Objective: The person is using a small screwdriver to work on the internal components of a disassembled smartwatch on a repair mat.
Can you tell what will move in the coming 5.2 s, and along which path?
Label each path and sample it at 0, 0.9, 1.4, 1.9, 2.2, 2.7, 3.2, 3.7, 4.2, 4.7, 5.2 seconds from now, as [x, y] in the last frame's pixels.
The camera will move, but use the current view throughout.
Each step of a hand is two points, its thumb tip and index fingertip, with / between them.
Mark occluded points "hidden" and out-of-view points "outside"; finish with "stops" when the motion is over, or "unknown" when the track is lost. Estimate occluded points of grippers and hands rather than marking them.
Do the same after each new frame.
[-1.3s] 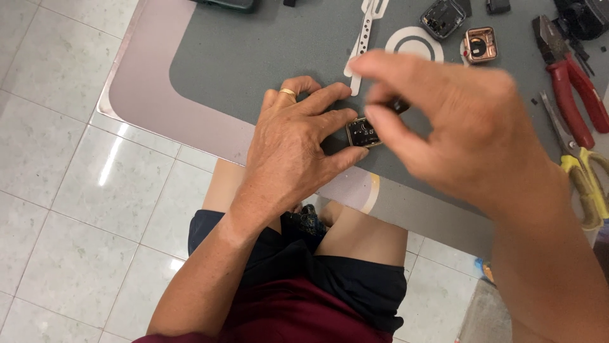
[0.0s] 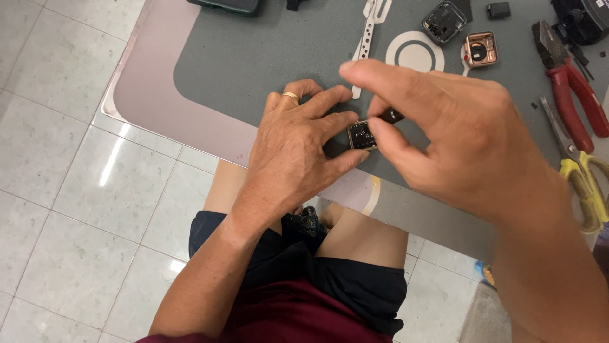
right hand: [391, 106]/[351, 73] [382, 116]/[342, 83] [379, 99]/[364, 67] [380, 105]/[353, 88] [377, 102]/[360, 80] [384, 97]/[351, 67] [366, 100]/[345, 96] [404, 113]/[365, 81] [380, 96]/[371, 83] [365, 115]/[338, 87] [367, 102]/[363, 84]

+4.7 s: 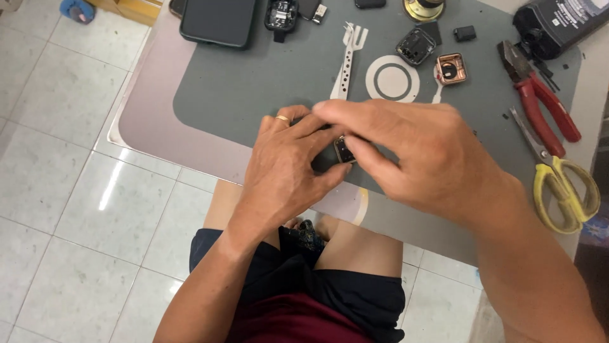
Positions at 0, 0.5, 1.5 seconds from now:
right hand: [349, 131]/[322, 108] [351, 119]/[345, 104] [368, 130]/[331, 107]

